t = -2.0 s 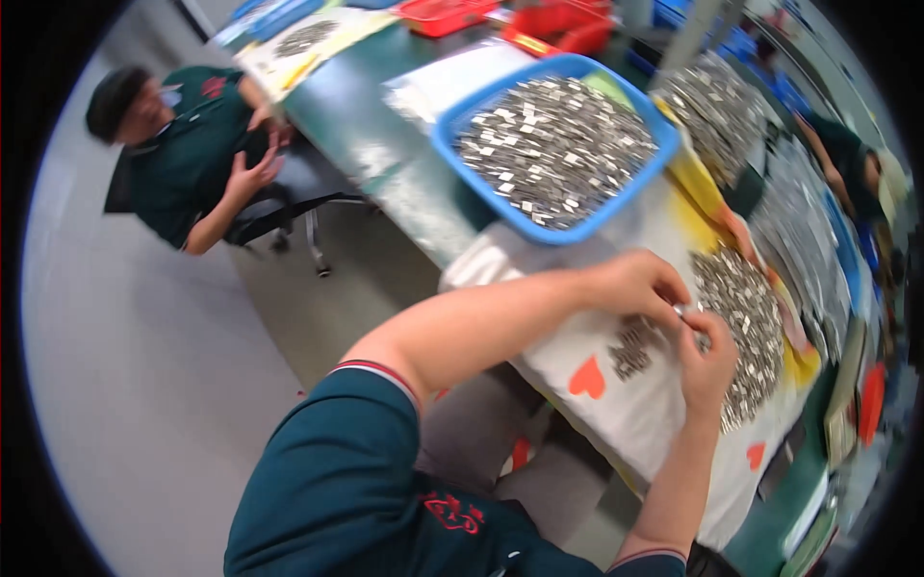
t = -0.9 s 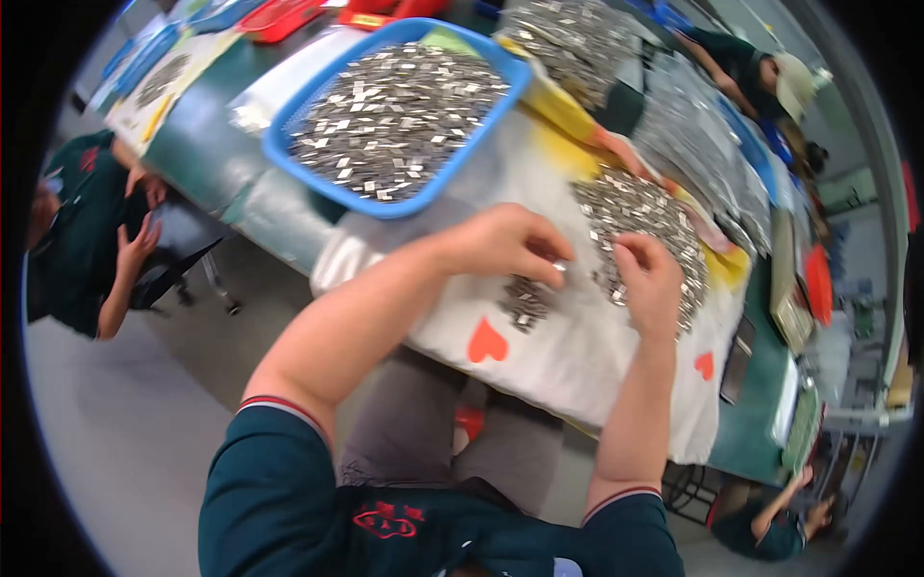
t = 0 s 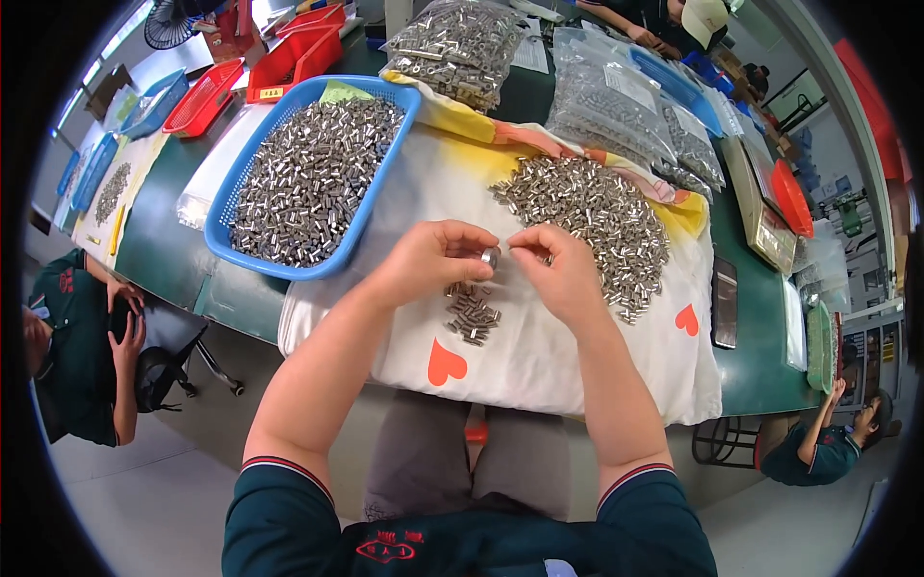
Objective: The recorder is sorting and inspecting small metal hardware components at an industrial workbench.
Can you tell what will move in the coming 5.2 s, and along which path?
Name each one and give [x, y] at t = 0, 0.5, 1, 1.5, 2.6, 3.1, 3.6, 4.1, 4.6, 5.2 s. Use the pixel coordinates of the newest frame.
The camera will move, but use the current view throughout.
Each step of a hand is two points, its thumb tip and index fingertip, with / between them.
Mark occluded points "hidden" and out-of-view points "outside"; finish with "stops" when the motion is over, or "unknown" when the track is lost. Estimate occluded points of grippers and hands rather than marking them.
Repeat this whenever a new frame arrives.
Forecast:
round metal ring gauge: [491, 258] [491, 253] [493, 259] [491, 256] [493, 253] [492, 252] [492, 264] [494, 253] [511, 242] [509, 252]
left hand: [489, 269]/[495, 246] [487, 265]/[493, 242] [487, 272]/[495, 251] [489, 269]/[498, 246] [489, 268]/[494, 239] [487, 266]/[494, 242] [491, 280]/[499, 256] [492, 270]/[495, 243] [506, 263]/[512, 236] [503, 273]/[510, 245]
right hand: [517, 255]/[516, 246] [506, 262]/[506, 255] [549, 236]/[552, 228] [543, 271]/[545, 264] [509, 261]/[507, 252] [508, 263]/[507, 255] [548, 265]/[549, 257] [514, 258]/[512, 249] [526, 250]/[524, 247] [522, 261]/[523, 254]

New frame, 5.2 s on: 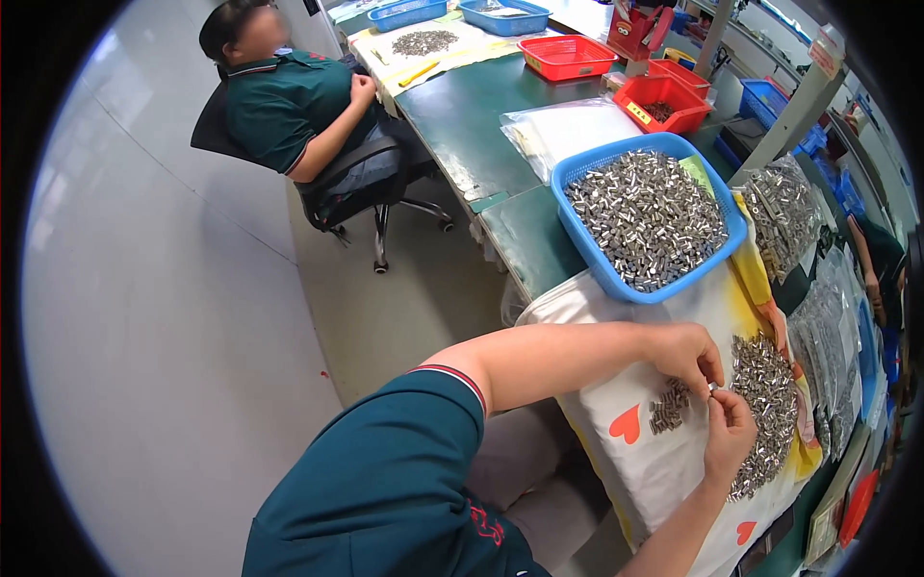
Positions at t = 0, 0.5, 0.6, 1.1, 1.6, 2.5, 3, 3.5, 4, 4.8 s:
right hand: [713, 400]/[717, 396] [739, 408]/[741, 402] [736, 415]/[737, 410] [720, 400]/[721, 397] [705, 398]/[710, 392] [737, 395]/[741, 395] [721, 388]/[724, 388] [708, 394]/[712, 391] stops

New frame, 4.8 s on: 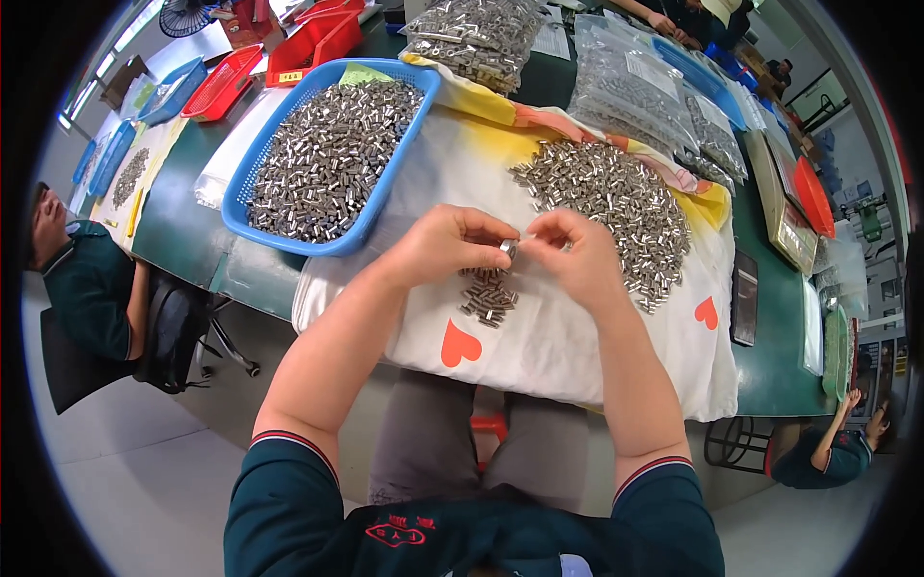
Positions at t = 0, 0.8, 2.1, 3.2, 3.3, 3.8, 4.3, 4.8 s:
left hand: [504, 260]/[511, 239] [501, 240]/[509, 217] [509, 257]/[516, 236] [504, 256]/[511, 236] [504, 256]/[511, 235] [503, 259]/[511, 238] [502, 246]/[510, 225] [505, 242]/[512, 223]
right hand: [526, 250]/[526, 241] [525, 242]/[522, 234] [548, 219]/[550, 213] [551, 225]/[554, 217] [569, 217]/[571, 211] [556, 231]/[558, 230] [521, 245]/[520, 237] [526, 245]/[524, 237]

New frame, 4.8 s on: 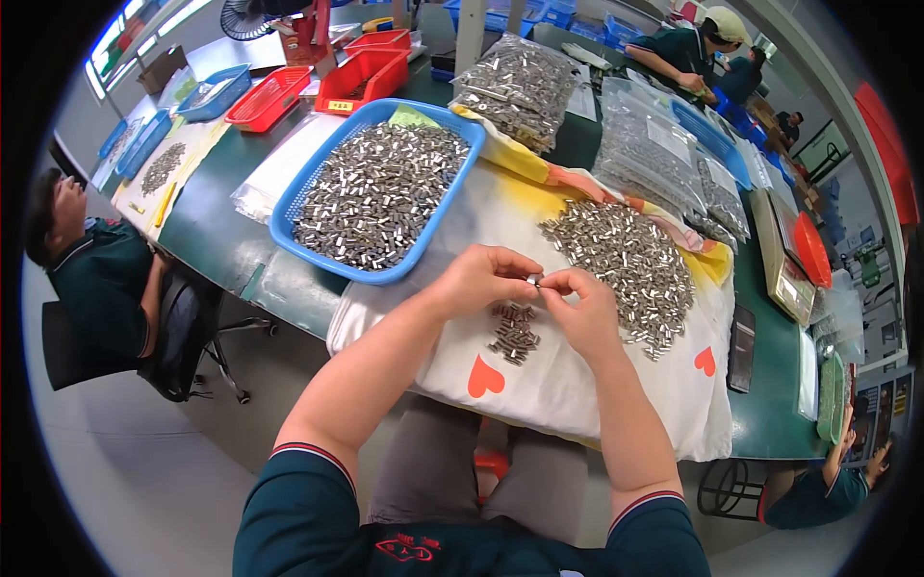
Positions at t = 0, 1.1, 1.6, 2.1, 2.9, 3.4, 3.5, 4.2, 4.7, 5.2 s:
round metal ring gauge: [534, 280] [532, 285] [539, 274] [530, 286] [528, 264] [528, 259] [528, 262] [601, 287] [637, 343] [663, 389]
left hand: [530, 287]/[536, 270] [531, 298]/[538, 281] [534, 284]/[540, 266] [527, 296]/[534, 279] [521, 266]/[530, 249] [518, 246]/[532, 237] [514, 247]/[528, 239] [507, 242]/[516, 239] [529, 310]/[533, 279] [322, 375]/[378, 343]
right hand: [548, 291]/[547, 284] [574, 271]/[578, 270] [551, 287]/[550, 279] [541, 296]/[543, 288] [547, 286]/[544, 274] [538, 278]/[542, 259] [540, 275]/[545, 250] [590, 297]/[590, 283] [658, 385]/[668, 363] [612, 463]/[598, 472]

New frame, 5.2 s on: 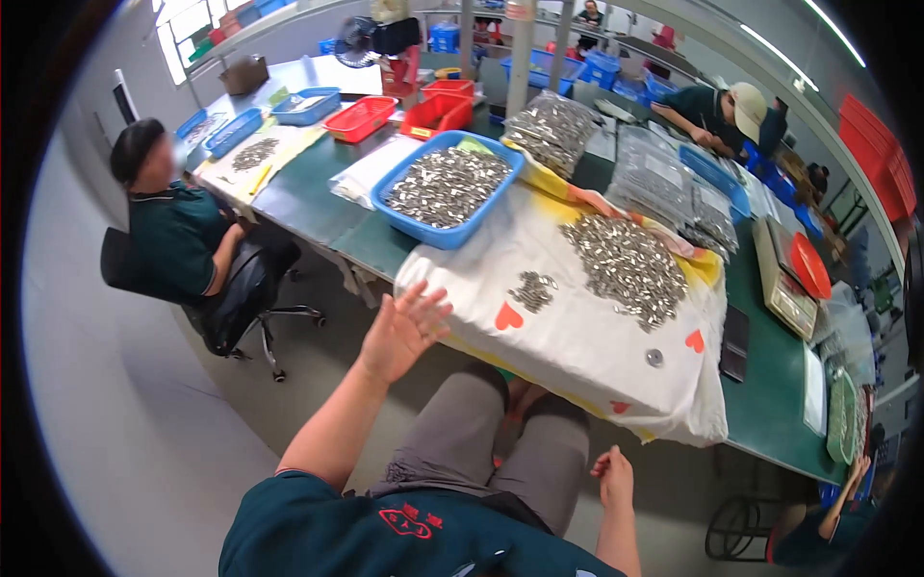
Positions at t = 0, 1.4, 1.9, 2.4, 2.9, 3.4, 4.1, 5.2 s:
left hand: [384, 293]/[427, 282] [731, 422]/[739, 389] [724, 449]/[730, 408] [726, 420]/[718, 392] [734, 418]/[726, 382] [468, 371]/[481, 373] [492, 351]/[505, 356] [517, 352]/[531, 354]
right hand: [612, 448]/[599, 456] [713, 437]/[713, 403] [727, 411]/[734, 389] [723, 415]/[725, 390] [727, 413]/[730, 397] [685, 391]/[691, 373] [514, 295]/[520, 287] [515, 314]/[522, 309]

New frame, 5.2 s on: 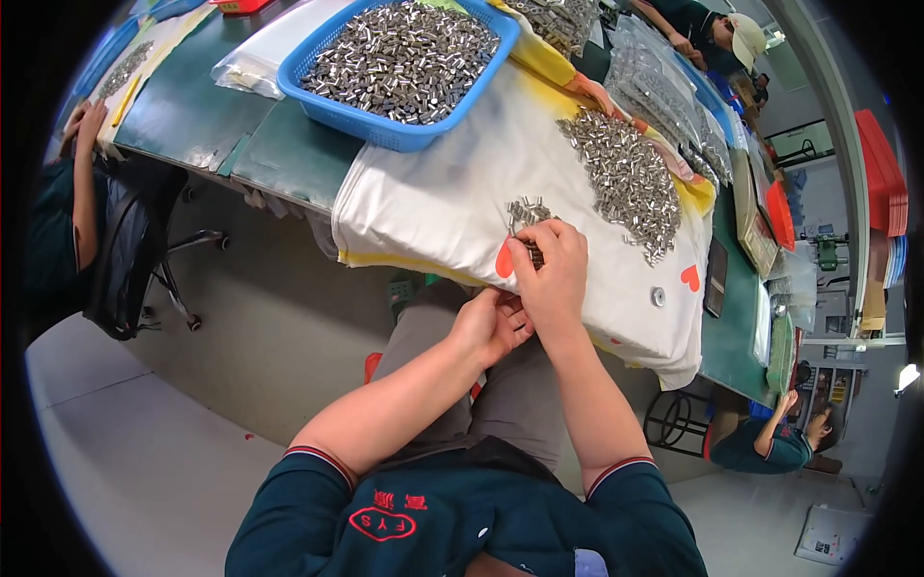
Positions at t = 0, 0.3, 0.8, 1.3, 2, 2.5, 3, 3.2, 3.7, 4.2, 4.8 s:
handful of small metal cylinders: [530, 228] [531, 230] [534, 230] [534, 235] [521, 319] [520, 316] [515, 312] [513, 305] [505, 313] [506, 313] [494, 318]
left hand: [503, 281]/[521, 284] [514, 281]/[535, 281] [520, 284]/[547, 282] [523, 282]/[547, 276] [521, 287]/[547, 290] [521, 282]/[549, 285] [513, 280]/[536, 278] [517, 288]/[539, 287] [499, 292]/[523, 289] [510, 289]/[531, 283] [493, 285]/[514, 288]
right hand: [515, 243]/[524, 237] [521, 247]/[527, 242] [527, 256]/[533, 245] [521, 287]/[528, 276] [551, 231]/[550, 210] [542, 255]/[543, 235] [532, 298]/[534, 284] [520, 321]/[520, 305] [508, 231]/[511, 214] [517, 271]/[518, 256] [535, 354]/[533, 338]

